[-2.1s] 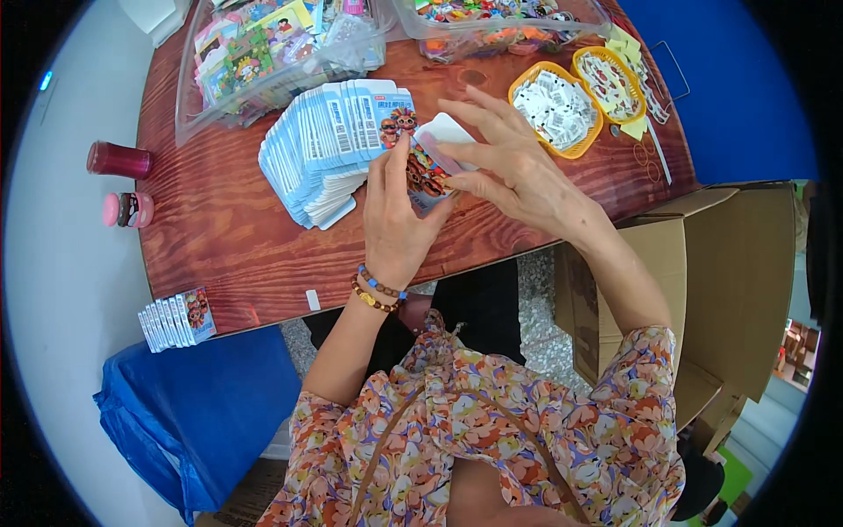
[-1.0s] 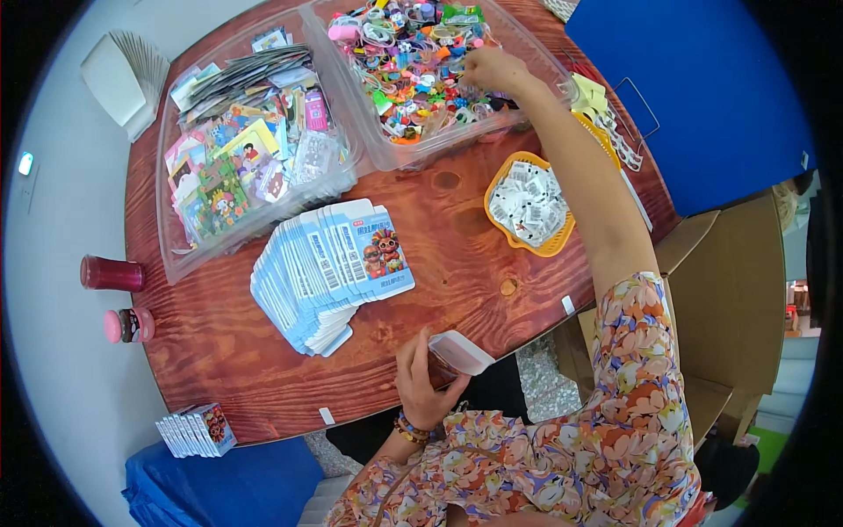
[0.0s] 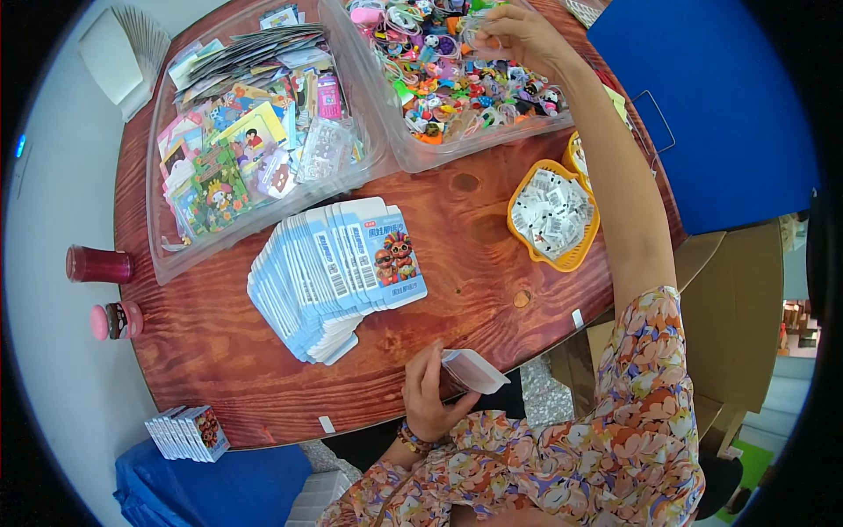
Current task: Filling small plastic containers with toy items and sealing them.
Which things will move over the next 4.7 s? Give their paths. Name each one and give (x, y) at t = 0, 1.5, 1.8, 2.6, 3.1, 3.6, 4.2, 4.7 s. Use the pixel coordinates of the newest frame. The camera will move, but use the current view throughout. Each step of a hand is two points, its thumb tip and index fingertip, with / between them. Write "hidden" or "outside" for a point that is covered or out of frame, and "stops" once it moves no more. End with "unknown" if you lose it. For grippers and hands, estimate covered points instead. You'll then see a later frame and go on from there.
light blue cartoon box: (464, 374) (454, 364) (429, 324) (439, 351) (439, 344) (435, 340) (434, 342) (454, 350)
pink card: (470, 372) (456, 359) (433, 313) (441, 329) (443, 327) (438, 329) (440, 329) (460, 341)
small purple toy: hidden (525, 65) (486, 179) (447, 351) hidden hidden hidden hidden
left hand: (475, 385)/(439, 348) (466, 378)/(418, 339) (441, 342)/(389, 306) (448, 360)/(412, 333) (443, 357)/(405, 330) (442, 356)/(404, 326) (453, 356)/(403, 322) (468, 364)/(428, 328)
right hand: (481, 19)/(476, 29) (521, 59)/(536, 65) (514, 177)/(518, 180) (467, 346)/(481, 336) (476, 336)/(489, 323) (452, 334)/(472, 321) (469, 344)/(457, 320) (547, 230)/(543, 220)

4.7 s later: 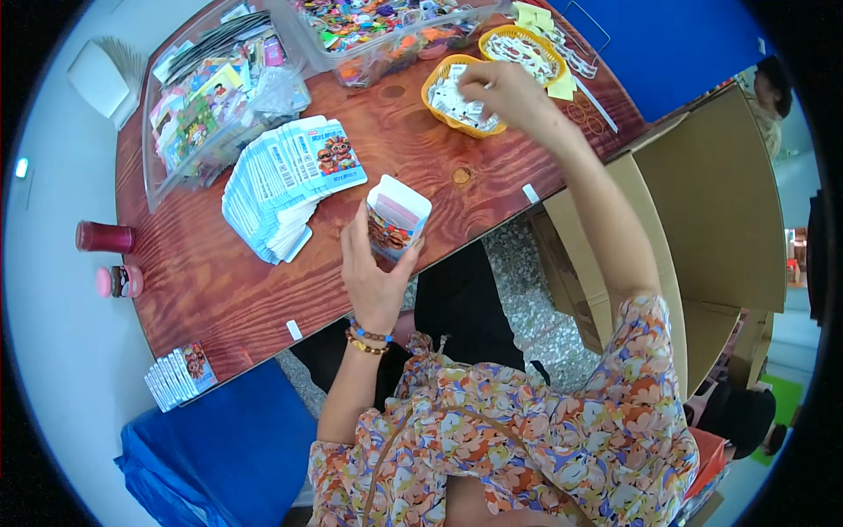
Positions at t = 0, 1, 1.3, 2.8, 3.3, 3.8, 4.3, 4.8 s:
light blue cartoon box: (394, 224) (414, 230) (414, 230) (424, 177) (406, 189) (403, 190) (383, 207) (386, 206)
pink card: (398, 213) (417, 221) (416, 222) (433, 166) (409, 178) (406, 179) (397, 186) (388, 194)
small white packet: hidden hidden hidden hidden (468, 99) (441, 116) (374, 187) hidden
left hand: (414, 241)/(362, 202) (435, 253)/(381, 209) (434, 254)/(382, 209) (439, 196)/(393, 152) (424, 209)/(374, 167) (417, 213)/(368, 173) (410, 221)/(344, 190) (413, 220)/(343, 194)
right hand: (455, 99)/(456, 97) (477, 85)/(483, 85) (462, 112)/(471, 98) (435, 144)/(430, 134) (472, 104)/(469, 84) (449, 117)/(445, 104) (422, 195)/(417, 182) (422, 216)/(412, 186)

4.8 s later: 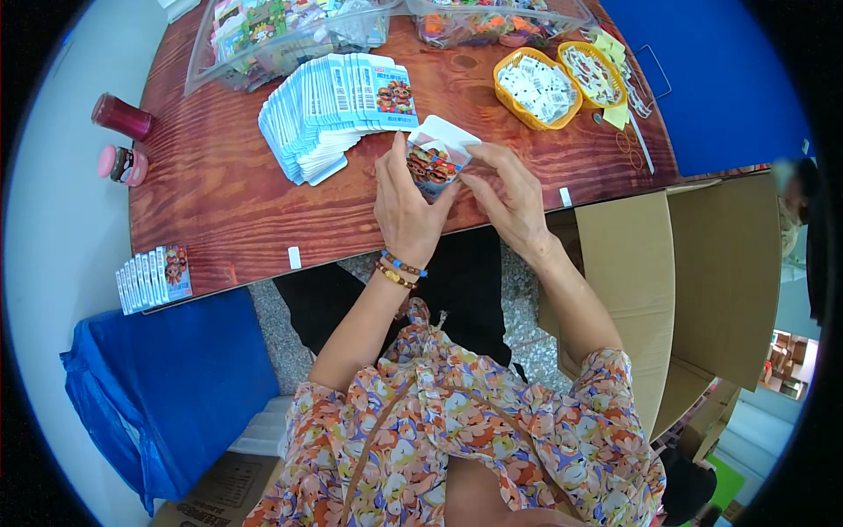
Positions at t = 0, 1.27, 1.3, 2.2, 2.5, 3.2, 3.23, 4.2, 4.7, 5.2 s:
light blue cartoon box: (436, 159) (440, 181) (440, 182) (440, 190) (439, 187) (443, 185) (440, 184) (193, 258) (184, 274) (184, 274)
pink card: (441, 149) (441, 174) (442, 173) hidden hidden hidden hidden hidden hidden hidden
left hand: (455, 183)/(398, 133) (422, 197)/(419, 174) (423, 198)/(422, 176) (424, 199)/(403, 174) (426, 194)/(408, 165) (427, 188)/(435, 161) (424, 189)/(431, 162) (185, 258)/(167, 236) (312, 209)/(294, 182) (378, 159)/(373, 143)
right hand: (468, 181)/(471, 148) (463, 188)/(462, 170) (463, 188)/(463, 171) (468, 178)/(450, 164) (474, 185)/(450, 169) (469, 181)/(455, 165) (466, 179)/(451, 165) (430, 167)/(416, 143) (423, 136)/(414, 114) (419, 131)/(414, 106)

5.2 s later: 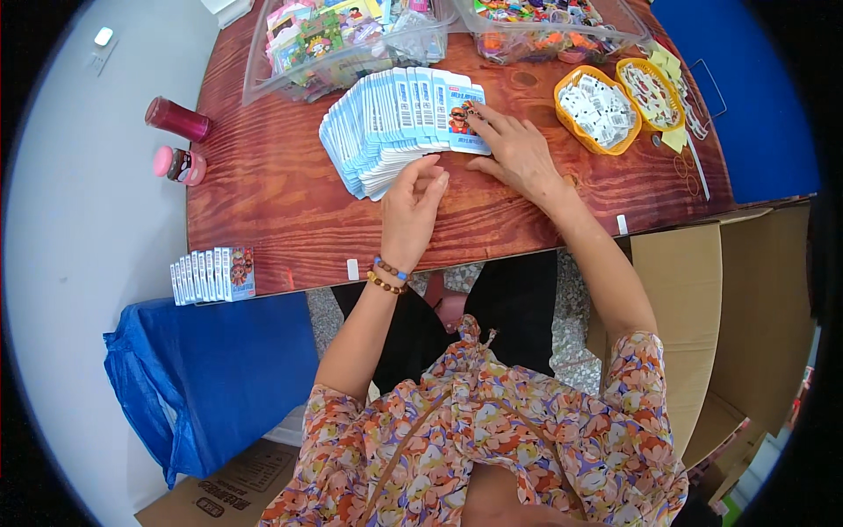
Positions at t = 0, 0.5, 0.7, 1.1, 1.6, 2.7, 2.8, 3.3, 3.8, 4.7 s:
light blue cartoon box: (465, 119) (470, 194) (485, 214) (481, 200) (484, 211) (498, 255) (496, 260) (495, 262) (502, 257) (459, 212)
left hand: (440, 178)/(436, 161) (447, 187)/(447, 168) (464, 209)/(459, 181) (487, 228)/(443, 168) (488, 222)/(466, 184) (492, 262)/(480, 218) (492, 264)/(476, 219) (493, 264)/(468, 213) (499, 260)/(488, 205) (499, 229)/(424, 163)
right hand: (481, 151)/(476, 125) (502, 219)/(498, 200) (502, 167)/(497, 165) (499, 168)/(495, 164) (510, 204)/(510, 174) (520, 206)/(509, 205) (517, 213)/(504, 212) (523, 228)/(507, 217) (528, 234)/(514, 201) (474, 196)/(462, 200)

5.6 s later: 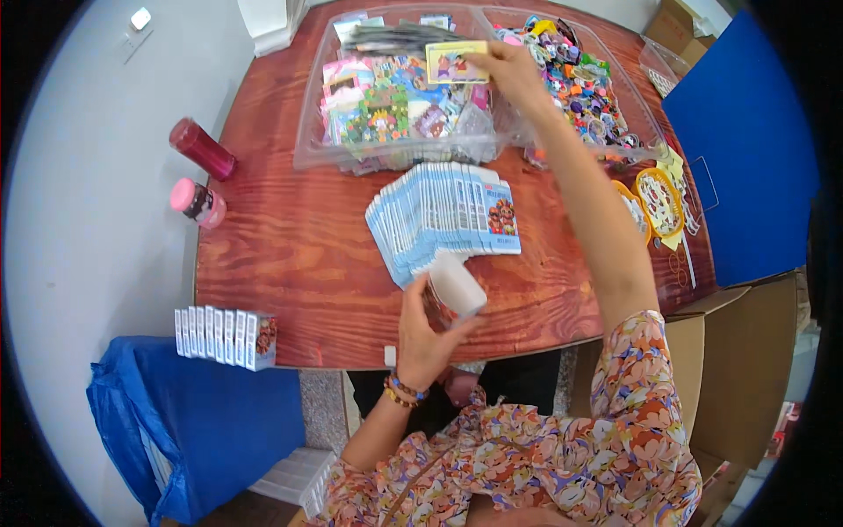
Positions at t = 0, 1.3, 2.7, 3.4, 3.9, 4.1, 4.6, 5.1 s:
light blue cartoon box: (452, 292) (507, 282) (518, 325) (516, 322) (522, 281) (508, 274) (506, 296) (505, 297)
yellow picture card: (457, 62) (541, 276) (531, 311) (530, 308) (538, 272) (526, 269) (525, 305) (525, 304)
small translucent purple toy: hidden hidden hidden hidden (591, 130) (548, 246) hidden hidden
left hand: (478, 318)/(430, 271) (525, 304)/(495, 256) (522, 350)/(506, 288) (521, 347)/(505, 285) (531, 308)/(500, 260) (518, 300)/(487, 252) (516, 320)/(487, 270) (520, 321)/(484, 272)
right hand: (462, 63)/(468, 67) (530, 298)/(521, 268) (588, 116)/(593, 117) (587, 120)/(595, 124) (592, 139)/(590, 138) (558, 251)/(557, 234) (550, 276)/(539, 269) (543, 280)/(537, 262)

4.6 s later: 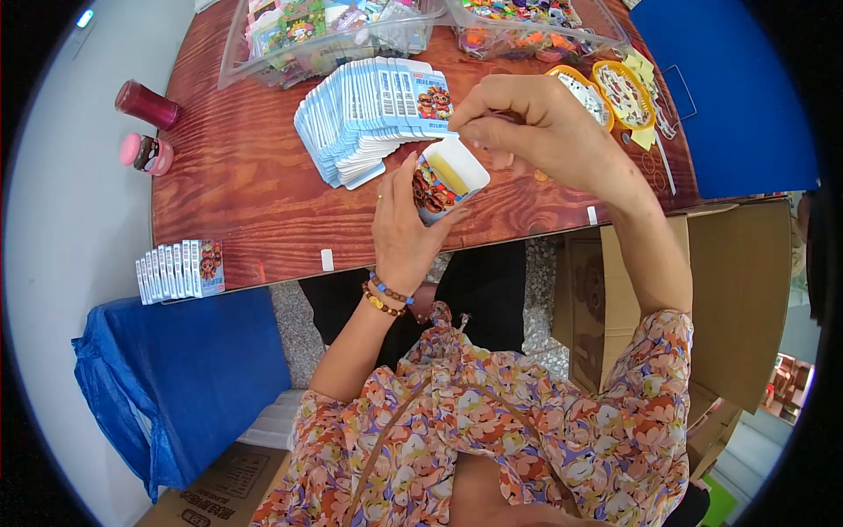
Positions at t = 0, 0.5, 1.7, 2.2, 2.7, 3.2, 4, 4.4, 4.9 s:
light blue cartoon box: (444, 180) (444, 183) (469, 220) (479, 179) (454, 182) (453, 204) (470, 200) (467, 186) (455, 179)
yellow picture card: (448, 173) (449, 171) (473, 213) (490, 181) (458, 175) (458, 198) (470, 186) (478, 179) (459, 169)
small white packet: hidden hidden (575, 93) (490, 165) hidden hidden hidden hidden hidden
left hand: (461, 210)/(416, 152) (465, 210)/(415, 156) (483, 242)/(452, 185) (491, 205)/(454, 148) (483, 210)/(439, 161) (475, 225)/(435, 174) (492, 218)/(449, 164) (492, 210)/(443, 158) (486, 203)/(430, 163)
right hand: (473, 136)/(459, 132) (469, 146)/(461, 128) (582, 90)/(580, 90) (507, 156)/(501, 146) (620, 93)/(618, 92) (646, 114)/(652, 115) (488, 171)/(494, 169) (502, 195)/(492, 182) (502, 196)/(496, 176)

